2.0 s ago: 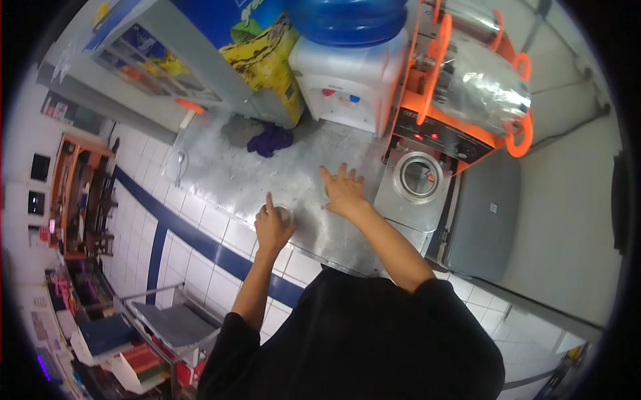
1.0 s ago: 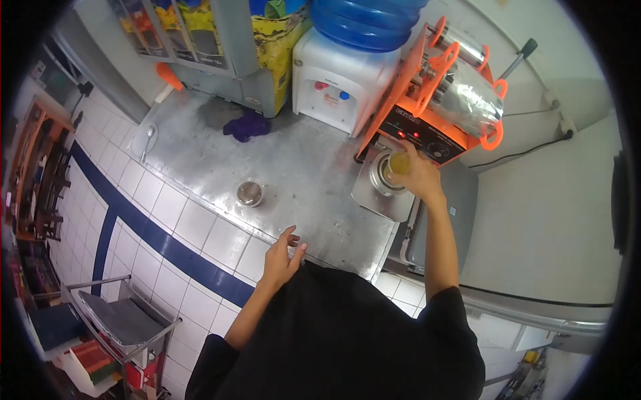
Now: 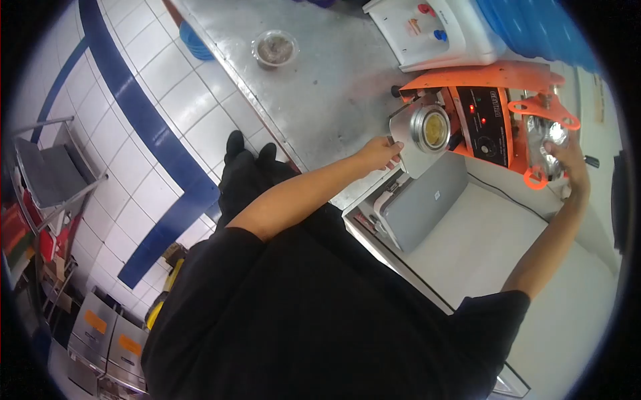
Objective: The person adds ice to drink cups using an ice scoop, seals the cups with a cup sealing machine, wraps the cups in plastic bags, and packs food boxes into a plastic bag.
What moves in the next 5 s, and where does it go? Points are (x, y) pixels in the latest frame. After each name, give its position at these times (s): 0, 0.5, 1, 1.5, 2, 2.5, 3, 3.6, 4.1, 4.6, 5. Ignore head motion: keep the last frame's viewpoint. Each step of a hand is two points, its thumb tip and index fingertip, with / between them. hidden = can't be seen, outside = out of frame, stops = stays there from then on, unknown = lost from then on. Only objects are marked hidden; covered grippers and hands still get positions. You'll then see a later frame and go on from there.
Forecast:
plastic cup of yellow drink: (435, 129) (435, 129) (435, 129) (435, 129) (456, 118) hidden hidden hidden hidden hidden hidden
metal sliding tray of the cup sealer: (420, 136) (419, 137) (420, 137) (420, 135) (439, 122) (442, 122) (461, 124) hidden hidden hidden hidden
cup sealer lever with black grip: (590, 161) (590, 161) (590, 161) (590, 161) (590, 161) (590, 161) (590, 161) hidden hidden (522, 241) (574, 241)
roll of shiny sealing film: (546, 143) (550, 147) (544, 144) (546, 137) (551, 129) (558, 139) (558, 140) (546, 150) stops
left hand: (405, 144)/(398, 153) (404, 144)/(397, 153) (405, 145)/(397, 153) (403, 145)/(397, 153) (424, 131)/(417, 141) (441, 115)/(437, 123) (457, 110)/(448, 110) (548, 180)/(556, 141) (531, 163)/(561, 148) stops
right hand: (549, 142)/(558, 111) (557, 145)/(574, 115) (539, 139)/(561, 120) (536, 140)/(558, 111) (544, 145)/(565, 113) (549, 155)/(576, 129) (554, 159)/(577, 132) (580, 235)/(581, 221) (610, 204)/(602, 197) (521, 256)/(509, 240) (582, 250)/(571, 239)

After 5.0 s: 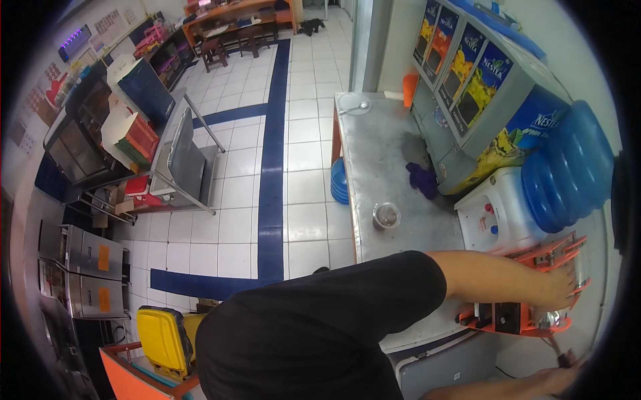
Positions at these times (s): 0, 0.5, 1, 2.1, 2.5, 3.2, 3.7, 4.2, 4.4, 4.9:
plastic cup of yellow drink: hidden hidden hidden hidden (466, 308) (475, 307) (320, 209) (239, 131) (248, 106) (230, 98)
plastic cup of brown drink: (387, 216) (387, 216) (387, 216) (387, 216) (387, 216) (387, 216) (387, 216) (344, 156) (321, 111) (309, 41)
metal sliding tray of the cup sealer: hidden hidden hidden (478, 316) (456, 314) (456, 314) (456, 314) hidden hidden hidden
cup sealer lever with black grip: (564, 360) (565, 359) (501, 375) hidden hidden hidden hidden hidden hidden hidden
left hand: (535, 319)/(565, 295) (537, 317)/(566, 294) (536, 319)/(568, 294) (536, 319)/(568, 293) (546, 318)/(569, 296) (471, 320)/(492, 298) (327, 208)/(321, 182) (245, 118)/(237, 113) (252, 95)/(246, 92) (234, 87)/(222, 92)

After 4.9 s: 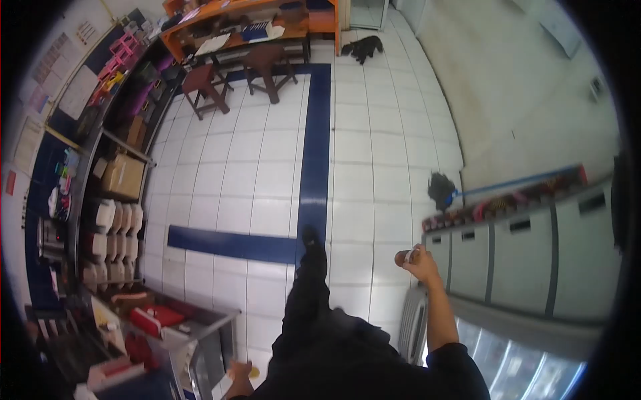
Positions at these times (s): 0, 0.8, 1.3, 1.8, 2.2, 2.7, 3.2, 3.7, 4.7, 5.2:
plastic cup of yellow drink: (251, 373) (300, 54) (317, 49) (331, 29) (377, 80) (317, 89) (232, 109) (159, 149) (89, 142) (99, 117)
plastic cup of brown drink: (407, 258) (410, 100) (407, 17) (396, 32) (363, 27) (298, 39) (211, 72) (135, 97) (100, 102) (104, 97)
left hand: (252, 360)/(233, 360) (308, 43)/(297, 40) (323, 36)/(310, 38) (336, 16)/(324, 16) (366, 62)/(364, 70) (302, 73)/(305, 83) (214, 95)/(217, 105) (146, 135)/(142, 149) (87, 130)/(81, 134) (97, 106)/(91, 109)
right hand: (405, 267)/(417, 247) (407, 93)/(410, 95) (403, 14)/(407, 12) (394, 28)/(394, 29) (360, 24)/(358, 23) (294, 36)/(292, 34) (205, 70)/(206, 70) (130, 94)/(130, 92) (98, 101)/(97, 98) (96, 87)/(98, 86)

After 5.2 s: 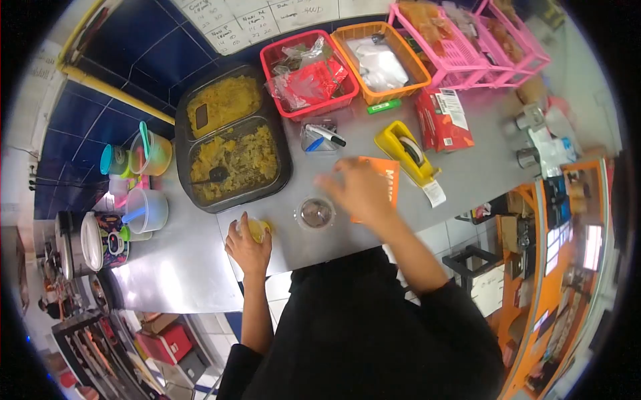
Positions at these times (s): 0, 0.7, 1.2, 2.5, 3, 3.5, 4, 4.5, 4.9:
red and clear plastic packet: (312, 82) (301, 84) (317, 48) (309, 77) (308, 79) (308, 81) (306, 70) (310, 54) (307, 66)
clear plastic cup bag: hidden hidden hidden hidden hidden hidden (363, 49) (367, 11) (384, 74)
left hand: (268, 233)/(244, 214) (269, 253)/(237, 253) (278, 160)/(269, 155) (325, 88)/(315, 87) (321, 87)/(314, 86) (320, 86)/(313, 84) (315, 76)/(307, 70) (316, 66)/(304, 50) (352, 97)/(343, 74)
right hand: (323, 179)/(341, 164) (316, 79)/(318, 78) (321, 55)/(321, 62) (379, 55)/(383, 55) (377, 64)/(376, 58) (373, 61)/(367, 55) (368, 53)/(367, 52) (378, 0)/(380, 0) (395, 56)/(393, 26)

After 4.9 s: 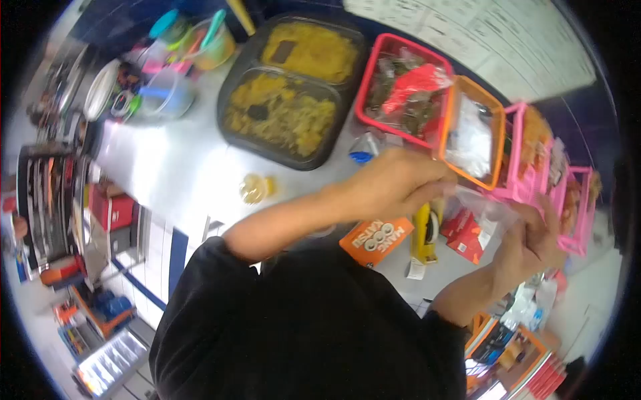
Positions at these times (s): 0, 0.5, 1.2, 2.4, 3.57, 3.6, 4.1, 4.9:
clear plastic cup bag: (481, 208) (268, 214) (183, 282) outside outside outside outside outside
left hand: (439, 192)/(452, 167) (235, 224)/(235, 213) (154, 292)/(156, 286) outside outside outside outside outside
right hand: (503, 212)/(527, 179) (291, 263)/(290, 244) (193, 270)/(194, 262) outside outside outside outside outside

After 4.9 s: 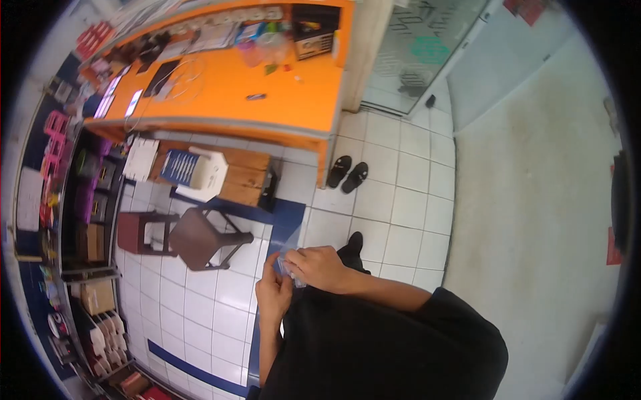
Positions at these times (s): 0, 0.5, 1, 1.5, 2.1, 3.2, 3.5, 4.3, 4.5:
clear plastic cup bag: (287, 265) (179, 338) (114, 323) (92, 321) (66, 290) (49, 256) (41, 245) stops
left hand: (284, 277)/(276, 256) (178, 344)/(157, 327) (116, 336)/(113, 333) (90, 328)/(90, 327) (69, 299)/(66, 297) (49, 256)/(49, 255) (41, 245)/(41, 243) (49, 247)/(53, 244) (46, 248)/(51, 251)
right hand: (289, 267)/(292, 260) (181, 342)/(177, 340) (109, 309)/(108, 304) (89, 308)/(88, 305) (64, 281)/(63, 280) (39, 247)/(36, 242) (42, 247)/(39, 241) (47, 247)/(45, 242) (44, 241)/(43, 233)

